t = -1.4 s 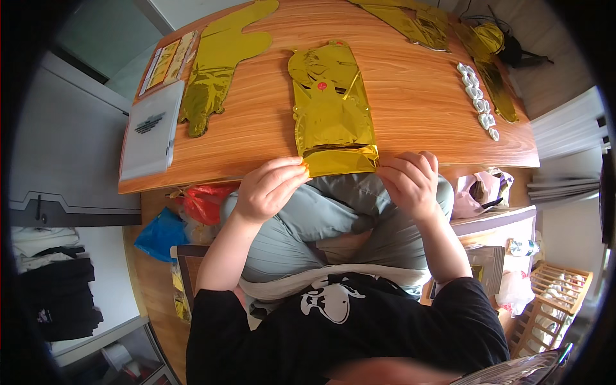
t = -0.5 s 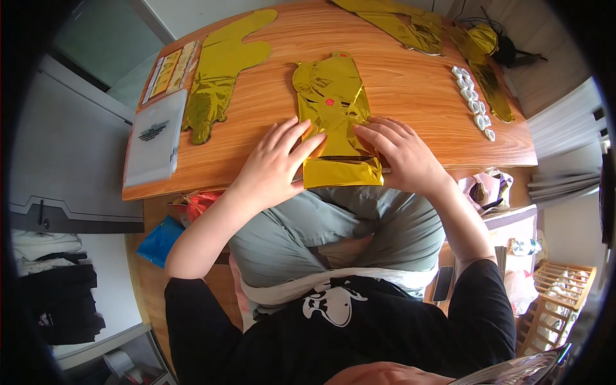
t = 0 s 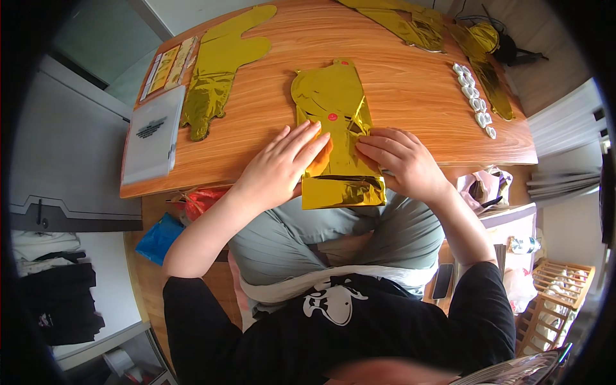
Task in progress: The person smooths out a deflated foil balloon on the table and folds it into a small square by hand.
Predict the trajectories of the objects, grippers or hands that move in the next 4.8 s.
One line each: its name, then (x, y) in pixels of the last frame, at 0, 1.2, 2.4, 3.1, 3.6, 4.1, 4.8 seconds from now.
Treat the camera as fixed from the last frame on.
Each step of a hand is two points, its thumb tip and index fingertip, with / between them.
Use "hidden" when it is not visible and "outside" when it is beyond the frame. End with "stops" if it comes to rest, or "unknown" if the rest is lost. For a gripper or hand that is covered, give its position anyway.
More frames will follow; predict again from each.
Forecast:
gold foil balloon with red sticker: (337, 135) (334, 105) (333, 104) (337, 105) (337, 105) stops
left hand: (302, 171)/(325, 133) (307, 140)/(302, 119) (296, 128)/(304, 89) (333, 135)/(346, 91) (333, 144)/(347, 97) unknown
right hand: (380, 167)/(361, 145) (367, 131)/(368, 120) (357, 112)/(378, 71) (368, 126)/(378, 86) (374, 128)/(378, 87) (360, 77)/(355, 68) (364, 84)/(360, 79)

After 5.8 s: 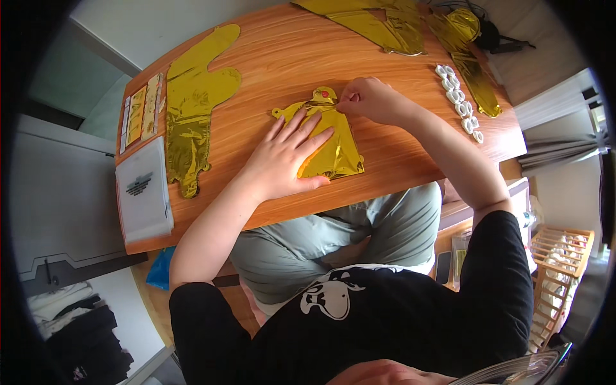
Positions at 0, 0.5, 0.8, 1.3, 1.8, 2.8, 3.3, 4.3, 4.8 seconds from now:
gold foil balloon with red sticker: (321, 139) (322, 140) (321, 140) (319, 139) (314, 141) (315, 136) (315, 137) (316, 134) (332, 170)
right hand: (339, 108)/(347, 104) (336, 114)/(349, 105) (337, 113)/(346, 106) (338, 136)/(330, 112) (326, 171)/(329, 111) (342, 168)/(324, 110) (355, 171)/(327, 113) (357, 158)/(349, 133) (374, 202)/(366, 181)

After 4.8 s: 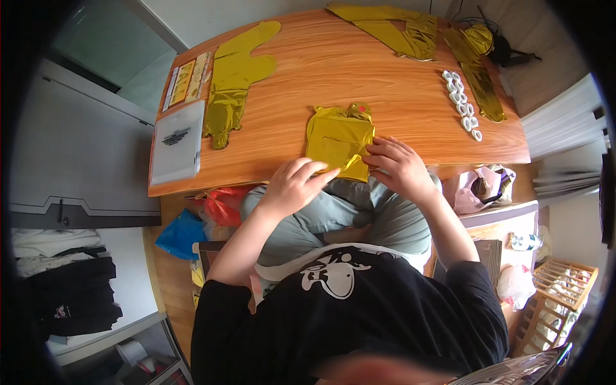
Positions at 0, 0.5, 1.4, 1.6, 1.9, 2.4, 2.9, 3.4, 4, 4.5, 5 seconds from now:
gold foil balloon with red sticker: (340, 144) (342, 151) (323, 148) (330, 138) (331, 141) (335, 142) (335, 146) (335, 145) (335, 143) (333, 140) (336, 145)
left hand: (322, 189)/(335, 170) (312, 179)/(322, 171) (302, 116)/(302, 100) (314, 117)/(309, 98) (332, 117)/(341, 98) (336, 125)/(344, 102) (337, 125)/(344, 101) (340, 129)/(345, 100) (340, 132)/(346, 100) (340, 138)/(345, 100) (341, 129)/(354, 100)
right hand: (374, 178)/(367, 157) (374, 175)/(370, 167) (357, 126)/(362, 97) (359, 119)/(359, 103) (364, 119)/(359, 110) (358, 122)/(351, 114) (358, 120)/(351, 115) (359, 128)/(350, 125) (359, 133)/(353, 126) (363, 138)/(353, 130) (365, 142)/(354, 135)

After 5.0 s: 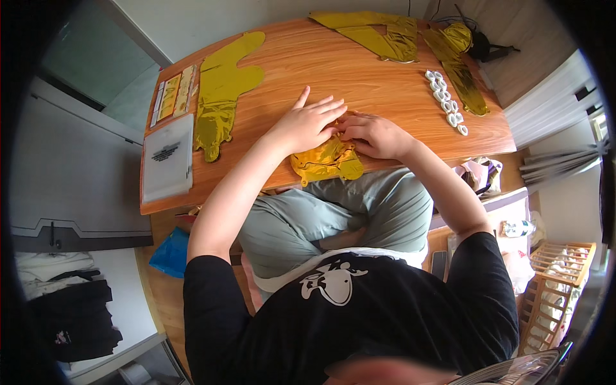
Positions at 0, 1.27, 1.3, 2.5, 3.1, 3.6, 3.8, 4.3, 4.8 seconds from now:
gold foil balloon with red sticker: (327, 150) (322, 145) (323, 145) (326, 146) (328, 144) (329, 139) (327, 139) (320, 140) (319, 137)
left hand: (331, 134)/(342, 105) (318, 132)/(340, 98) (311, 120)/(338, 95) (321, 144)/(329, 117) (323, 138)/(327, 110) (324, 138)/(328, 110) (323, 137)/(327, 110) (310, 128)/(317, 101) (290, 152)/(302, 119)
right hand: (355, 145)/(345, 139) (340, 135)/(336, 128) (338, 134)/(335, 127) (337, 154)/(329, 124) (346, 175)/(331, 125) (339, 160)/(334, 151) (340, 164)/(335, 158) (329, 138)/(330, 133) (327, 136)/(322, 129)

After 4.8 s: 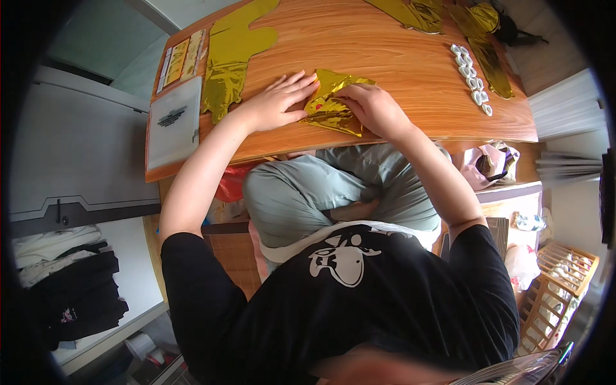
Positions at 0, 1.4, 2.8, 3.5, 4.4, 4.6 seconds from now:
left hand: (303, 116)/(318, 82) (343, 145)/(331, 99) (352, 94)/(367, 82) (348, 93)/(361, 64) (339, 70)/(349, 61) (350, 90)/(362, 65)
right hand: (345, 100)/(340, 93) (349, 111)/(342, 95) (356, 120)/(352, 113) (357, 103)/(347, 91) (368, 100)/(356, 87) (368, 101)/(357, 91)

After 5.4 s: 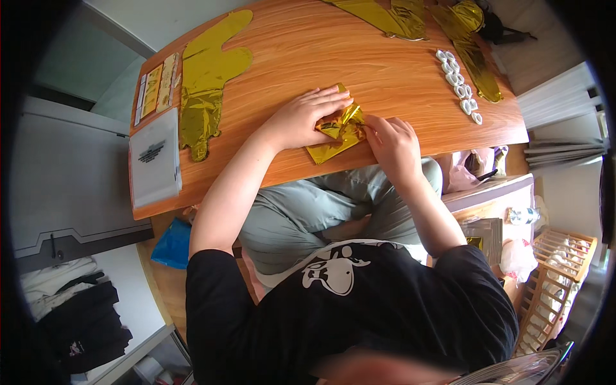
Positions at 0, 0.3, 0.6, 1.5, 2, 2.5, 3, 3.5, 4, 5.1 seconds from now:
right hand: (371, 130)/(369, 119) (377, 146)/(366, 127) (380, 142)/(372, 127) (358, 160)/(365, 127) (351, 159)/(358, 128) (354, 155)/(359, 130) (366, 118)/(359, 110) (354, 110)/(344, 99) (340, 112)/(338, 98) (349, 127)/(324, 107)

